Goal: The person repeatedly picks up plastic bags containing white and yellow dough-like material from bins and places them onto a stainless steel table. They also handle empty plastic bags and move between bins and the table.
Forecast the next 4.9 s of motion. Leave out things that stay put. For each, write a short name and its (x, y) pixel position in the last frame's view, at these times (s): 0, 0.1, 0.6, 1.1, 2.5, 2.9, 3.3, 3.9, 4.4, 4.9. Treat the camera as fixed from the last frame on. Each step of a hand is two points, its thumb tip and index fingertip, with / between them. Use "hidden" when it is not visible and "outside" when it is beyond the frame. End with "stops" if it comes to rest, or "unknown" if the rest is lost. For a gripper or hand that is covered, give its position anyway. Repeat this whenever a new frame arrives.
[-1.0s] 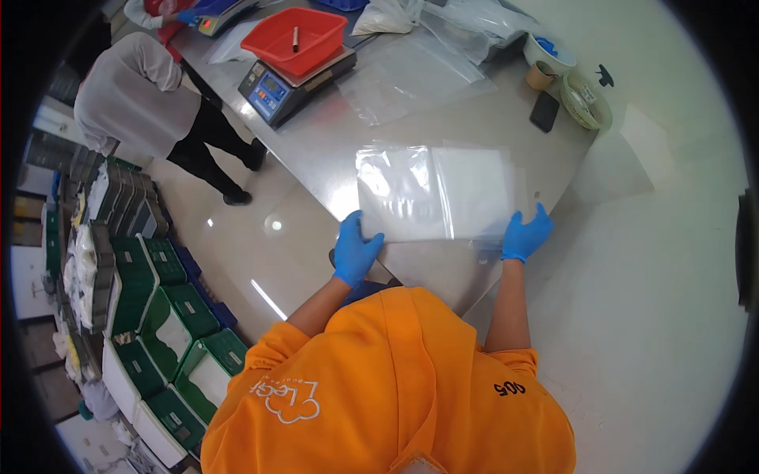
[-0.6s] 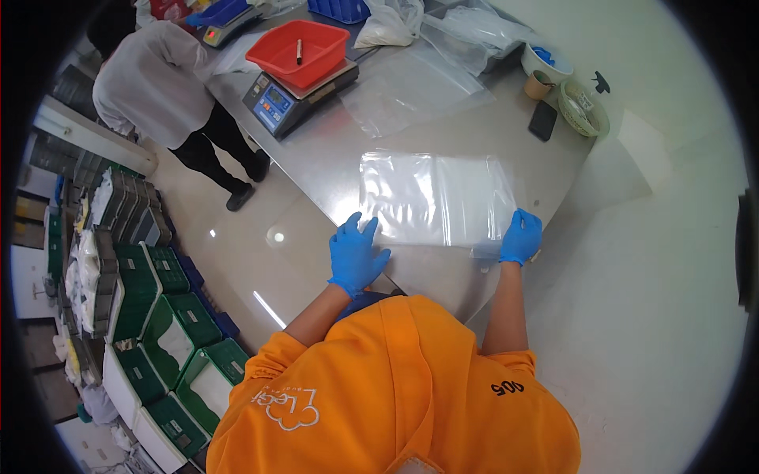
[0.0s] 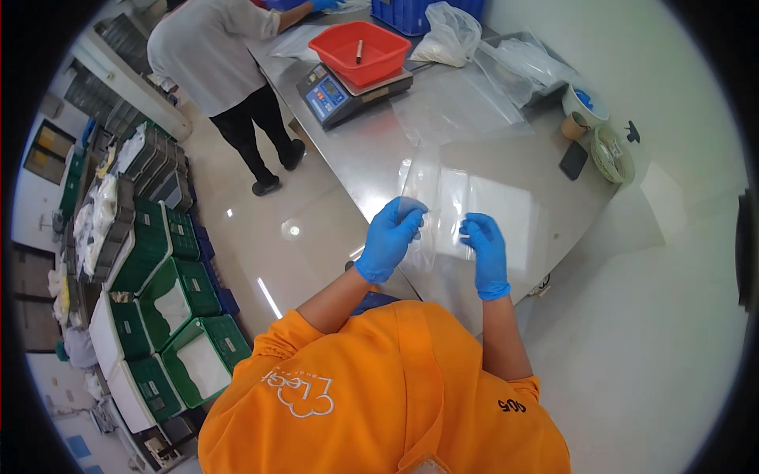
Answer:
clear plastic bag: (436, 213) (428, 217) (283, 284) (240, 315) (224, 342) (236, 312) (249, 270) (451, 103) (539, 146) (539, 146)
clear plastic bag: hidden hidden hidden hidden hidden hidden hidden hidden (468, 219) (308, 211)
left hand: (419, 213)/(424, 210) (408, 220)/(412, 216) (207, 298)/(208, 296) (237, 333)/(210, 316) (214, 352)/(210, 350) (192, 345)/(198, 333) (238, 294)/(217, 267) (265, 291)/(253, 277) (309, 262)/(304, 246) (293, 230)/(314, 213)
right hand: (467, 228)/(469, 213) (452, 223)/(458, 204) (336, 234)/(331, 231) (234, 322)/(234, 320) (212, 330)/(217, 340) (236, 287)/(238, 285) (231, 255)/(228, 250) (475, 115)/(479, 110) (434, 210)/(447, 207) (326, 207)/(330, 201)

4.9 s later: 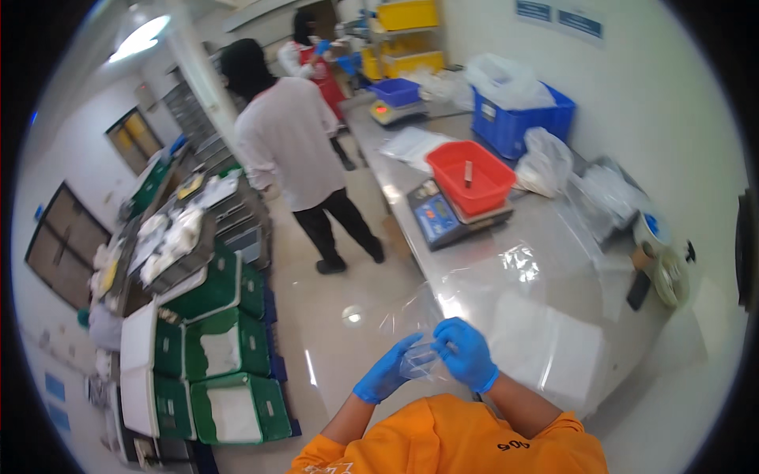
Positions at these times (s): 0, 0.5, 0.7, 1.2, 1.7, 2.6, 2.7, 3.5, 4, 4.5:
clear plastic bag: (421, 338) (319, 377) (298, 398) (258, 425) (266, 427) (381, 280) (381, 280) (344, 346) (340, 369) (494, 298)
white marker with black cap: (468, 174) (468, 174) (468, 174) (468, 174) (468, 174) (468, 174) (468, 174) (473, 150) (513, 227) (513, 227)
left hand: (403, 350)/(420, 336) (307, 386)/(295, 373) (302, 402)/(276, 386) (256, 440)/(253, 435) (242, 444)/(250, 427) (361, 309)/(371, 285) (355, 311)/(367, 288) (346, 363)/(326, 351) (345, 377)/(326, 369) (495, 327)/(502, 303)
right hand: (442, 340)/(447, 336) (328, 374)/(332, 370) (290, 395)/(294, 396) (267, 391)/(268, 397) (275, 400)/(283, 411) (406, 261)/(411, 260) (399, 264)/(405, 260) (473, 167)/(477, 168) (513, 256)/(528, 242) (525, 350)/(531, 353)

